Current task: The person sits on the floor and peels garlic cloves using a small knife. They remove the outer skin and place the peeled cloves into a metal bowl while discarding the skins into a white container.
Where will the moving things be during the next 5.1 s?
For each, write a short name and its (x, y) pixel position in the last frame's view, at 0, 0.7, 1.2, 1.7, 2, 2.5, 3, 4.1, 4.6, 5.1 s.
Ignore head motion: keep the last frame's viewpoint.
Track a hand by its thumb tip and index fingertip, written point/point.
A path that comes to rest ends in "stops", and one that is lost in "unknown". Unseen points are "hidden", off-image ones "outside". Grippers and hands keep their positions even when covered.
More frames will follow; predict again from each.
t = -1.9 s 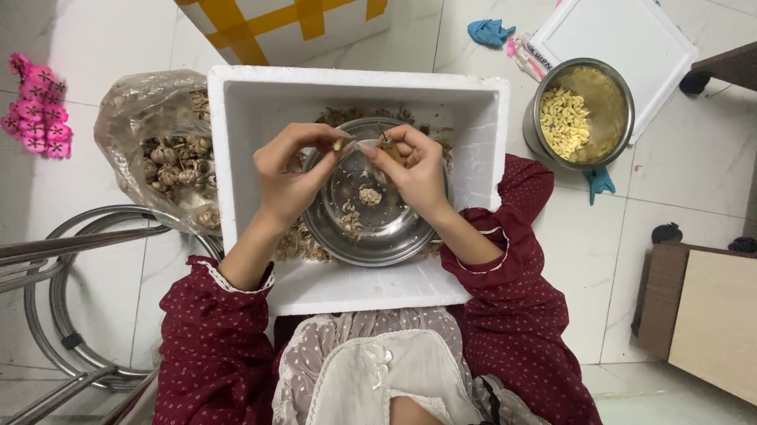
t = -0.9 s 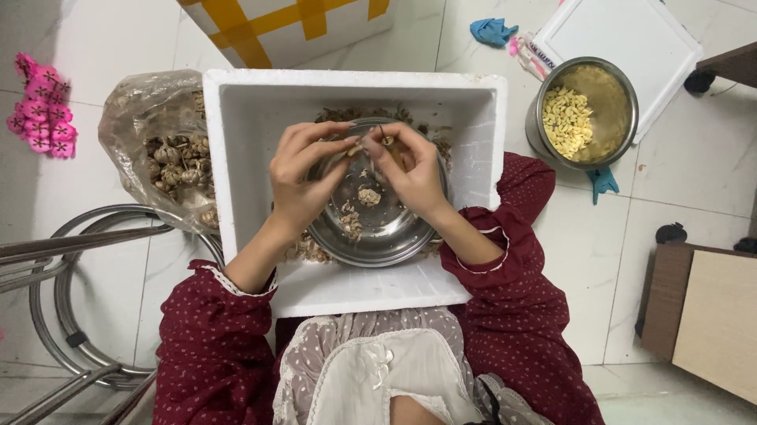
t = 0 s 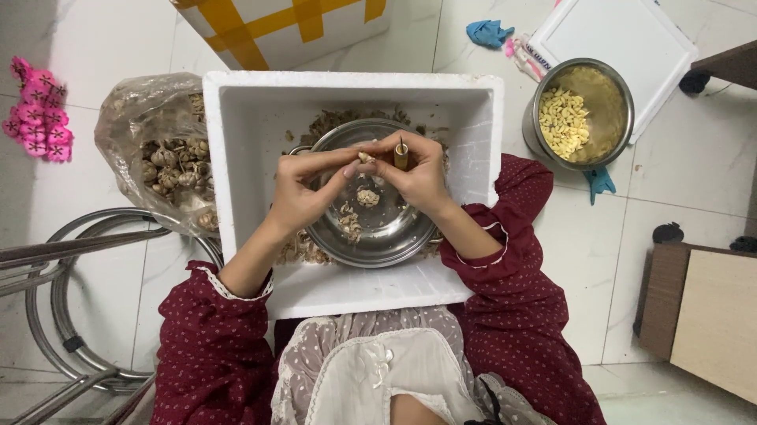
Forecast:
small knife with wooden handle: (401, 152) (403, 166) (400, 169) (397, 162) (398, 153) (390, 152) (389, 153) (394, 147) (390, 153) (396, 153)
left hand: (354, 169)/(358, 151) (360, 174)/(362, 157) (355, 177)/(358, 162) (353, 174)/(354, 161) (351, 167)/(353, 159) (353, 154)/(356, 156) (357, 163)/(361, 162) (340, 142)/(350, 154) (349, 153)/(358, 158) (348, 160)/(356, 176)
right hand: (360, 162)/(366, 146) (360, 173)/(367, 160) (363, 174)/(370, 165) (354, 169)/(360, 158) (361, 160)/(362, 152) (361, 155)/(362, 144) (357, 158)/(369, 153) (360, 145)/(366, 149) (363, 145)/(366, 152) (364, 156)/(368, 161)

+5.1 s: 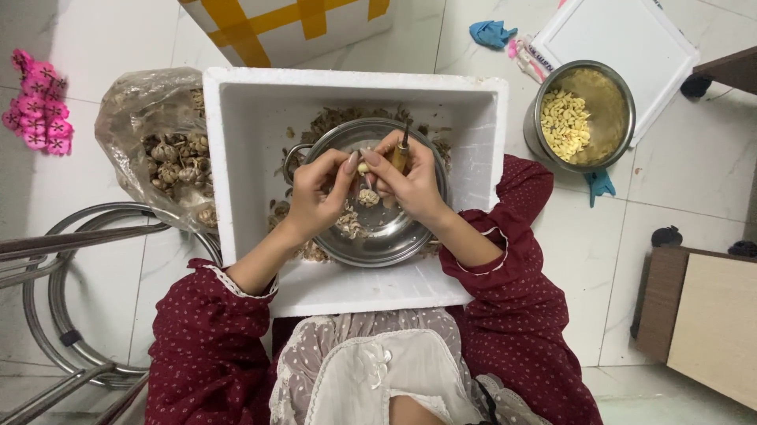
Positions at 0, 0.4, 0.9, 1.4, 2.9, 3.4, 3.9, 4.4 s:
small knife with wooden handle: (401, 151) (403, 149) (401, 156) (405, 159) (409, 172) (415, 194) (415, 189) (414, 188)
garlic clove: (363, 168) (364, 164) (369, 172) (370, 184) (368, 185) (369, 208) (372, 205) (374, 202)
left hand: (353, 157)/(361, 173) (352, 153)/(364, 171) (357, 162)/(365, 178) (359, 170)/(368, 192) (359, 172)/(367, 179) (360, 187)/(368, 198) (341, 175)/(370, 198) (366, 192)/(375, 204)
right hand: (369, 153)/(373, 159) (372, 149)/(368, 133) (376, 156)/(361, 149) (374, 167)/(380, 143) (375, 175)/(383, 157) (374, 200)/(391, 182) (375, 195)/(392, 174) (379, 192)/(396, 171)

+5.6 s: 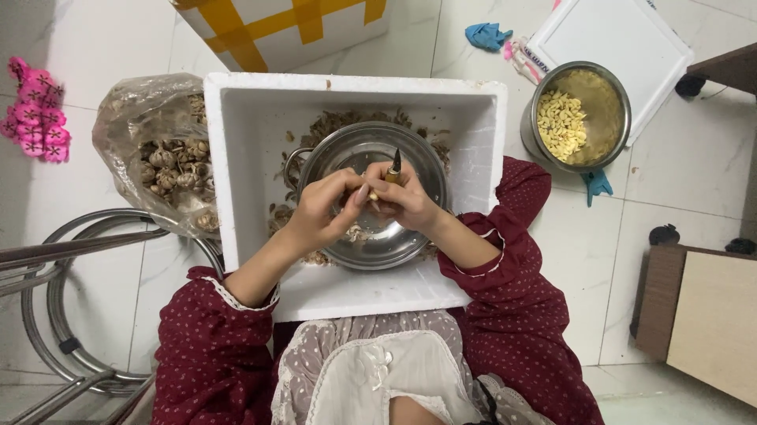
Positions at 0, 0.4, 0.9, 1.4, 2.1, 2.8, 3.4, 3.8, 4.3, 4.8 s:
small knife with wooden handle: (395, 172) (396, 172) (398, 168) (392, 168) (379, 170) (395, 163) (396, 169) (404, 163) stops
garlic clove: (373, 196) (369, 189) (363, 173) (367, 181) (358, 173) (366, 171) (364, 177) (368, 170) (368, 173) (360, 178)
left hand: (363, 187)/(371, 194) (359, 179)/(362, 186) (335, 163)/(341, 173) (352, 173)/(360, 158) (349, 169)/(358, 175) (349, 164)/(349, 151) (354, 166)/(360, 162) (359, 174)/(367, 159) (358, 178)/(366, 161) (354, 173)/(363, 165)
right hand: (373, 179)/(367, 195) (376, 176)/(370, 193) (365, 180)/(367, 177) (366, 172)/(368, 184) (362, 175)/(354, 179) (360, 186)/(366, 170) (354, 191)/(365, 175) (365, 177)/(377, 172) (366, 174)/(380, 174) (361, 174)/(372, 173)

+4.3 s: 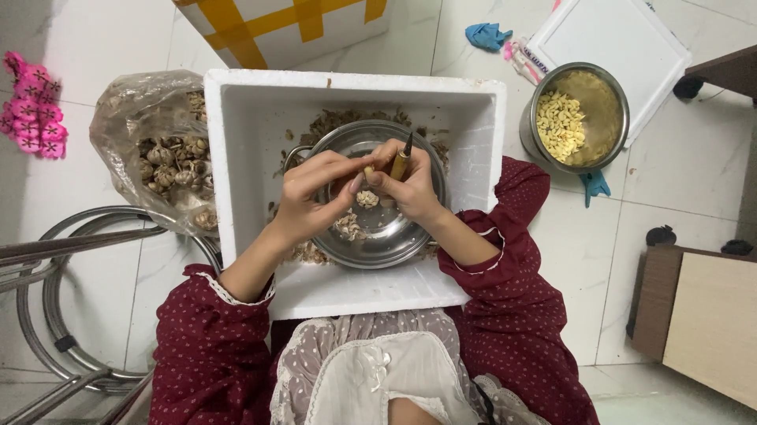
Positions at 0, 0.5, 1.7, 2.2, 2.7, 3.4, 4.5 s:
small knife with wooden handle: (402, 158) (400, 162) (391, 157) (391, 154) (392, 155) (393, 153) (386, 159)
garlic clove: (369, 171) (361, 176) (360, 158) (361, 157) (363, 153) (362, 155) (356, 155)
left hand: (359, 177)/(367, 159) (355, 172)/(364, 163) (348, 150)/(356, 154) (345, 145)/(347, 152) (355, 159)/(360, 134) (348, 157)/(355, 147) (350, 154)/(355, 155)
right hand: (367, 173)/(381, 172) (361, 173)/(373, 171) (371, 150)/(361, 163) (372, 147)/(361, 161) (372, 144)/(364, 158) (372, 145)/(364, 162) (362, 149)/(358, 163)

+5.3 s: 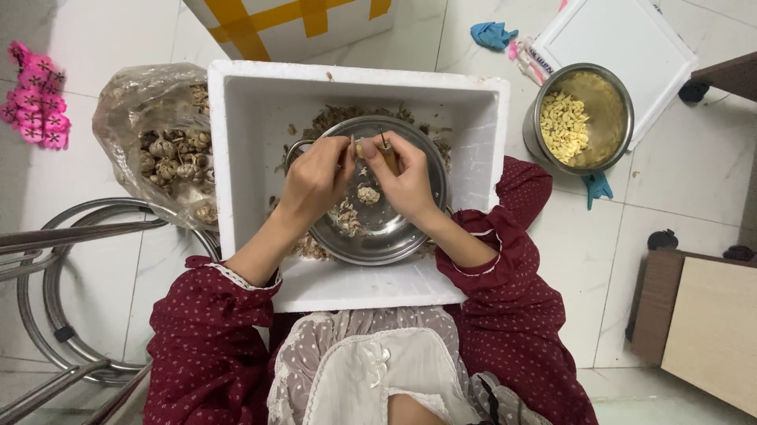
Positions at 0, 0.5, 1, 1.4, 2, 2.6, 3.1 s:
small knife with wooden handle: (387, 151) (386, 147) (391, 146) (394, 147) (407, 140) (400, 149) (397, 159)
right hand: (364, 148)/(362, 154) (364, 140)/(365, 160) (369, 143)/(362, 155) (365, 151)/(362, 146) (374, 145)/(375, 141) (365, 149)/(368, 141) (365, 150)/(366, 142)

